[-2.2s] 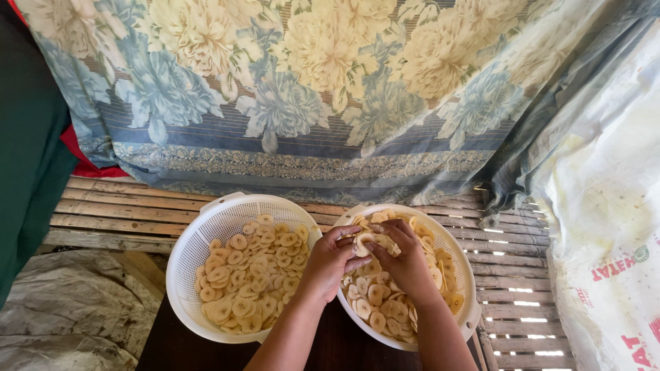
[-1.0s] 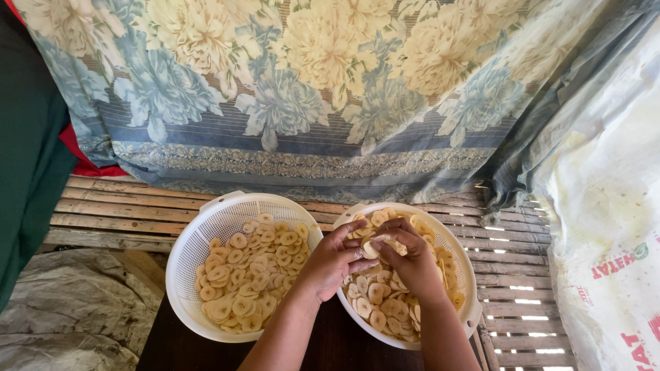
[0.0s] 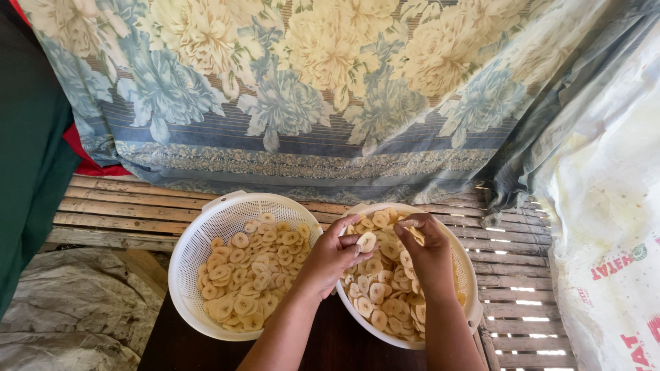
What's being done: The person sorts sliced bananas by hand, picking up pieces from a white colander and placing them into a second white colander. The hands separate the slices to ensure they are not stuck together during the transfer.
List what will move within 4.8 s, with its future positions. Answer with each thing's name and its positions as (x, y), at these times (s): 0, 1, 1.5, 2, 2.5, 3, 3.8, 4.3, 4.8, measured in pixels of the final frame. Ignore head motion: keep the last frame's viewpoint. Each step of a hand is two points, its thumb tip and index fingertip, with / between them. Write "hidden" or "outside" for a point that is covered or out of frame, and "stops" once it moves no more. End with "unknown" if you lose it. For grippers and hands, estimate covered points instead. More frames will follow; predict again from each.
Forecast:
handful of banana slices: hidden (250, 289) (247, 299) (246, 248) (357, 225) stops
left hand: (359, 248)/(355, 217) (258, 307)/(236, 289) (241, 325)/(251, 287) (245, 246)/(253, 237) (356, 228)/(359, 218) (356, 236)/(360, 219) (351, 249)/(361, 215) stops
right hand: (397, 229)/(398, 224) (418, 223)/(414, 222) (416, 223)/(412, 222) (410, 223)/(405, 223) (377, 247)/(370, 226) (393, 233)/(391, 225) (368, 249)/(367, 236) (367, 252)/(365, 235) (398, 231)/(394, 228)

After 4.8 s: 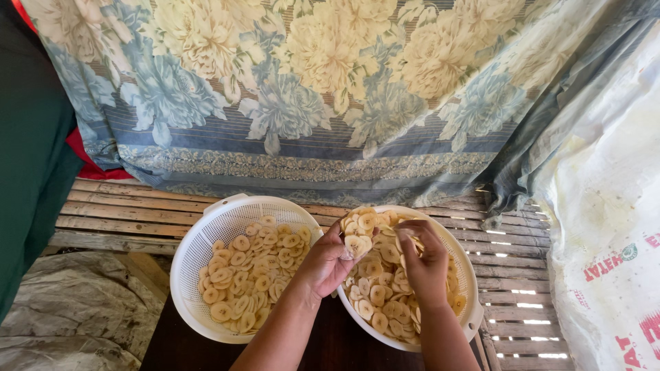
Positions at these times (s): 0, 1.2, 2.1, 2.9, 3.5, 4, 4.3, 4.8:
handful of banana slices: (358, 231) (355, 227) (359, 226) (360, 237) (353, 226) (352, 223) (354, 227) (338, 213)
left hand: (353, 252)/(362, 214) (351, 246)/(355, 209) (347, 233)/(358, 208) (361, 237)/(368, 227) (363, 237)/(354, 214) (354, 244)/(352, 211) (354, 246)/(356, 213) (332, 223)/(337, 199)
right hand: (398, 233)/(395, 230) (391, 244)/(381, 230) (367, 250)/(367, 236) (389, 235)/(387, 222) (383, 240)/(381, 231) (386, 236)/(384, 221) (366, 247)/(370, 232) (357, 256)/(356, 247)

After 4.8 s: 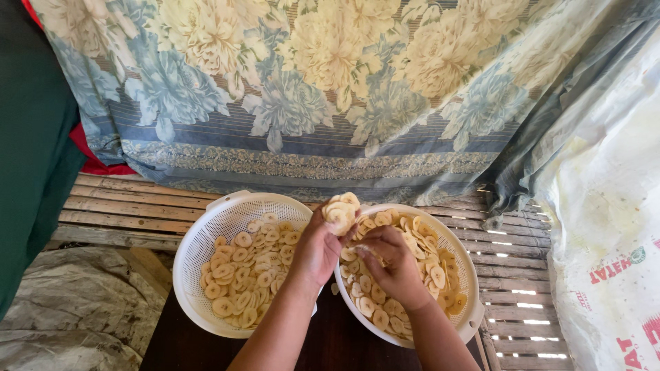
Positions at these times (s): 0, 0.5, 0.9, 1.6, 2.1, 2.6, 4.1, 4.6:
handful of banana slices: (341, 212) (352, 225) (359, 236) stops
left hand: (335, 221)/(340, 198) (333, 217)/(350, 209) (350, 228)/(363, 219) (349, 228)/(366, 224) (366, 240)/(368, 225) (363, 238)/(363, 225) (362, 240)/(358, 229) (358, 236)/(365, 227)
right hand: (360, 255)/(359, 246) (356, 254)/(351, 241) (369, 242)/(372, 233) (374, 239)/(377, 231) (393, 230)/(393, 225) (415, 222)/(411, 229) (395, 230)/(395, 234) (409, 224)/(405, 224)

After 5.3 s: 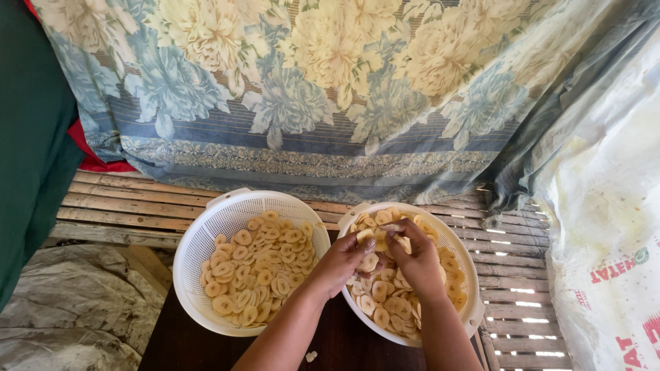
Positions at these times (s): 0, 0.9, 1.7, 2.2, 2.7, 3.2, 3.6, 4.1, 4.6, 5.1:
handful of banana slices: (366, 250) (367, 251) (361, 237) (366, 239) (359, 237) (368, 240) (367, 244) (368, 243) (378, 236) (385, 231)
left hand: (371, 241)/(379, 241) (366, 244)/(376, 244) (349, 235)/(363, 220) (355, 235)/(368, 224) (352, 232)/(363, 223) (361, 234)/(370, 230) (367, 237)/(369, 239) (360, 231)/(369, 229) (369, 243)/(373, 215) (380, 241)/(382, 219)
right hand: (387, 240)/(383, 230) (402, 225)/(402, 225) (370, 252)/(371, 236) (389, 231)/(388, 225) (371, 249)/(365, 236) (409, 224)/(410, 220) (417, 223)/(412, 224) (420, 222)/(414, 222) (389, 241)/(385, 231) (386, 244)/(386, 228)

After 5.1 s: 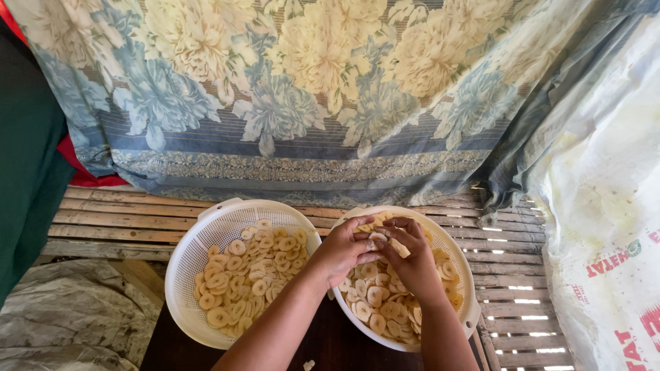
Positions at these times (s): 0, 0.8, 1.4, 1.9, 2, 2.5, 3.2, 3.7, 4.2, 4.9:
handful of banana slices: hidden hidden (263, 268) (265, 276) (264, 281) (271, 282) (370, 234) (368, 234) (369, 238) (371, 243)
left hand: (373, 243)/(375, 221) (380, 242)/(370, 210) (273, 273)/(263, 254) (269, 298)/(266, 273) (267, 305)/(267, 283) (266, 299)/(282, 281) (368, 233)/(373, 223) (357, 225)/(372, 221) (361, 228)/(377, 229) (365, 228)/(376, 226)
right hand: (378, 246)/(379, 230) (384, 240)/(381, 231) (425, 220)/(417, 225) (421, 221)/(413, 224) (422, 221)/(414, 223) (418, 223)/(411, 222) (388, 234)/(385, 221) (391, 234)/(390, 224) (376, 240)/(378, 230) (395, 232)/(393, 222)

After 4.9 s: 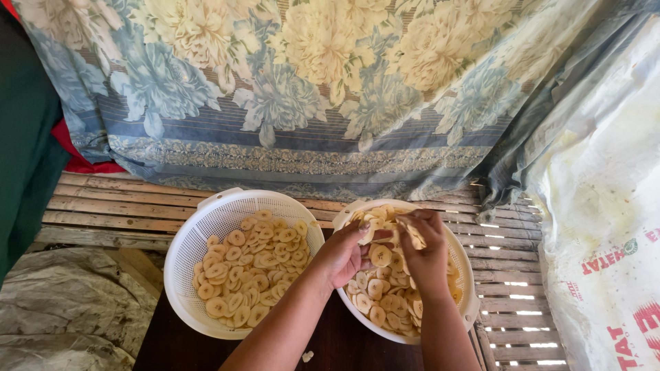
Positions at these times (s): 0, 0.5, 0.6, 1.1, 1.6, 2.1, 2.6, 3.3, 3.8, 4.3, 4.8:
handful of banana slices: (373, 238) (374, 239) (374, 240) (374, 241) (378, 243) (382, 250) (381, 250) (377, 256) (370, 252) stops
left hand: (367, 224)/(378, 221) (366, 223)/(380, 222) (367, 223)/(382, 221) (368, 223)/(383, 222) (374, 227)/(386, 230) (381, 232)/(394, 237) (382, 234)/(392, 240) (383, 240)/(386, 246) (382, 239)/(378, 238) (355, 216)/(376, 223) (366, 241)/(370, 222)
right hand: (398, 227)/(396, 217) (400, 227)/(400, 223) (410, 222)/(410, 221) (415, 219)/(410, 215) (395, 229)/(396, 227) (395, 229)/(394, 217) (400, 227)/(397, 220) (404, 225)/(399, 222) (395, 231)/(391, 224) (407, 223)/(406, 218) (409, 223)/(410, 221)

